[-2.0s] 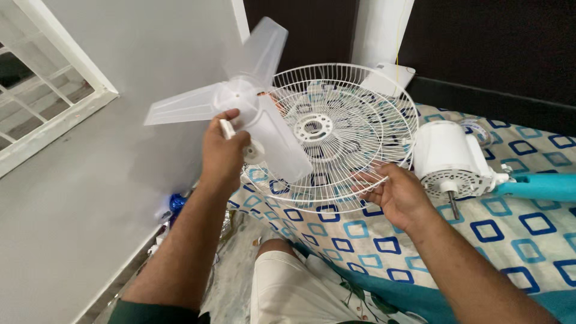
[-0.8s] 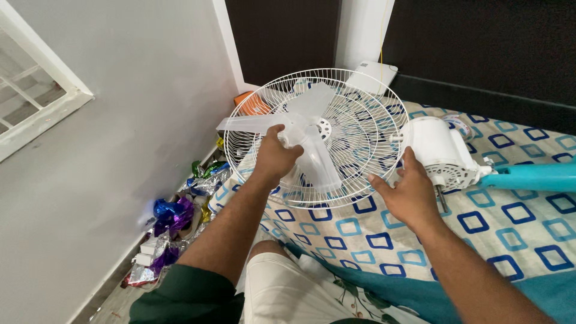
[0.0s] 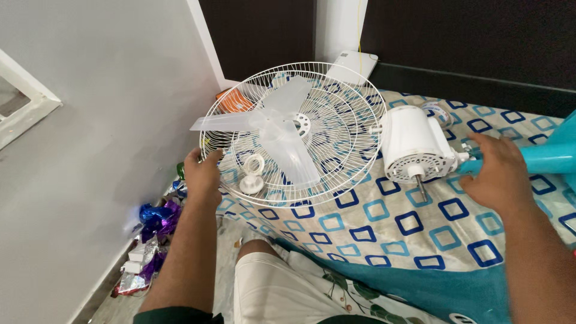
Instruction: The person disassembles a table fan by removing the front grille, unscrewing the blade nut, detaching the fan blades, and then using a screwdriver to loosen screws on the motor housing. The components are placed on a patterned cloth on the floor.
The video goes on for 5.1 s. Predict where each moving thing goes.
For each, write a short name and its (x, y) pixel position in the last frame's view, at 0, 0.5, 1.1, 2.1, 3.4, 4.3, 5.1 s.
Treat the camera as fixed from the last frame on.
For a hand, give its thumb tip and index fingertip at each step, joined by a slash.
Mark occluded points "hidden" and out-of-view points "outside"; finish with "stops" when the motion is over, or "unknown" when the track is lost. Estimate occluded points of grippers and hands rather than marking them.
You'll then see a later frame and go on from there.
round white wire fan grille: (293, 133) (293, 131) (292, 133) (281, 122) (288, 119) stops
white plastic ring nut: (254, 165) (254, 163) (255, 166) (264, 160) (274, 159) stops
white plastic blade cap nut: (251, 184) (253, 184) (253, 187) (271, 177) (281, 177) stops
teal fan body with white motor: (477, 162) (512, 154) (517, 152) (528, 163) (542, 164) (544, 163) (545, 150)
left hand: (217, 150)/(203, 146) (220, 163)/(220, 154) (220, 167)/(221, 159) (235, 165)/(218, 163) (434, 188)/(445, 202) (423, 175)/(433, 186) (426, 179)/(435, 184)
right hand: (463, 179)/(476, 137) (439, 180)/(448, 150) (440, 178)/(455, 151) (443, 193)/(457, 153) (482, 224)/(495, 220) (492, 222)/(508, 221) outside

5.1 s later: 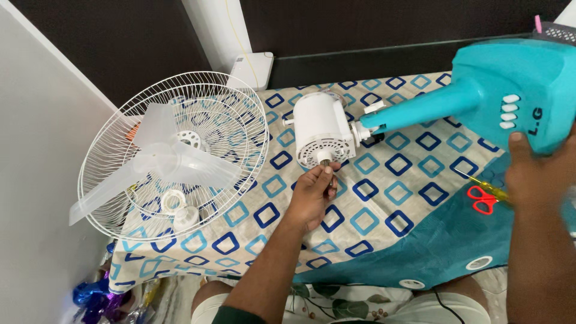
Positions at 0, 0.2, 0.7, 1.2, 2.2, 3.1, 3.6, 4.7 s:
yellow-handled screwdriver: (489, 188) (489, 188) (489, 188) (480, 180) (346, 194) (346, 189) (354, 185) (352, 187)
left hand: (331, 168)/(341, 169) (334, 171)/(342, 168) (336, 171)/(344, 167) (337, 171)/(344, 169) (330, 180)/(332, 179) (329, 148)/(344, 167) (342, 158)/(342, 171) (351, 159)/(350, 171)
right hand: (515, 139)/(543, 121) (492, 152)/(529, 138) (497, 164)/(533, 161) (482, 187)/(497, 187) (350, 185)/(342, 185) (353, 184)/(345, 182) (357, 174)/(355, 173) (366, 183)/(350, 186)

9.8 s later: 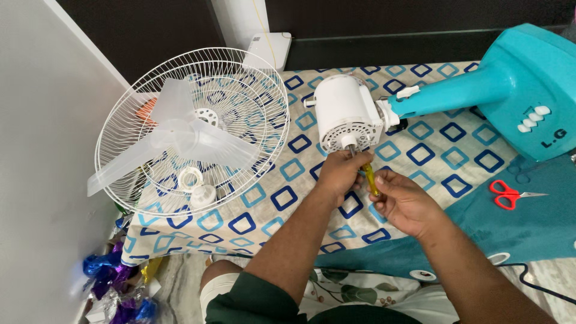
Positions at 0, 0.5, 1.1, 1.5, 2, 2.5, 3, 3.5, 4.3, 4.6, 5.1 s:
yellow-handled screwdriver: (370, 176) (369, 177) (369, 177) (369, 175) (352, 197) (314, 169) stops
left hand: (370, 154)/(370, 164) (371, 154)/(370, 165) (371, 152)/(369, 165) (366, 153)/(370, 160) (363, 175)/(360, 187) (324, 167)/(314, 164) stops
right hand: (378, 176)/(372, 177) (377, 182)/(366, 178) (377, 185)/(367, 179) (382, 178)/(367, 182) (379, 174)/(376, 179) (359, 150)/(367, 140) (358, 143)/(365, 136) (361, 141)/(365, 138) (360, 143)/(368, 136) (362, 143)/(364, 136) (362, 142)/(364, 139)

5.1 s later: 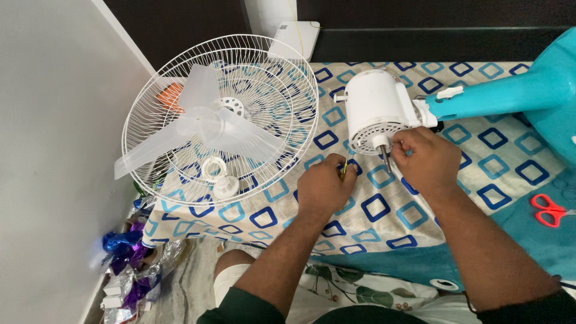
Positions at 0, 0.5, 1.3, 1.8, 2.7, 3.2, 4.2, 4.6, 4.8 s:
yellow-handled screwdriver: (345, 168) (344, 168) (345, 168) (343, 173) (339, 183) (384, 185) (391, 169) (394, 159) (393, 157)
small metal screw: hidden hidden (394, 149) hidden hidden (471, 180) stops
left hand: (354, 169)/(342, 164) (354, 169)/(342, 164) (354, 169)/(342, 164) (353, 170)/(341, 165) (341, 158)/(339, 156) (391, 158)/(383, 163) (383, 141)/(374, 154) (384, 148)/(393, 163) (387, 150)/(393, 165)
right hand: (395, 144)/(398, 140) (395, 144)/(398, 139) (393, 148)/(398, 144) (464, 173)/(469, 170) (463, 191)/(473, 180) (393, 187)/(377, 193) (396, 178)/(388, 179) (399, 170)/(398, 165) (396, 165)/(398, 165)

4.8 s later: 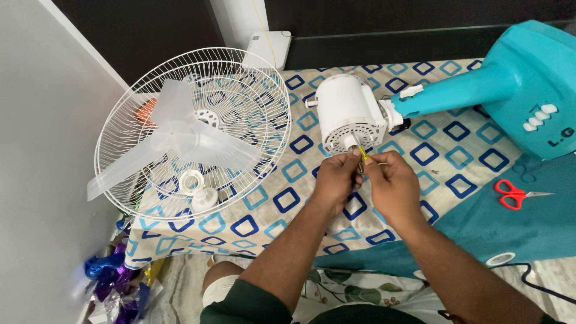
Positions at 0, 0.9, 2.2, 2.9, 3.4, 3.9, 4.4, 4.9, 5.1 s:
yellow-handled screwdriver: (364, 157) (367, 171) (364, 166) stops
left hand: (358, 150)/(365, 164) (358, 149)/(371, 154) (356, 154)/(362, 151) (356, 153)/(367, 147) (351, 154)/(363, 150) (351, 152)/(363, 150) (354, 156)/(365, 155) (369, 152)/(362, 167) (357, 149)/(361, 161)
right hand: (367, 163)/(369, 163) (354, 172)/(368, 164) (365, 183)/(369, 178) (370, 180)/(369, 182) (377, 174)/(365, 172) (378, 175)/(368, 177) (379, 176)/(363, 179) (364, 177)/(367, 173) (374, 168)/(363, 175)

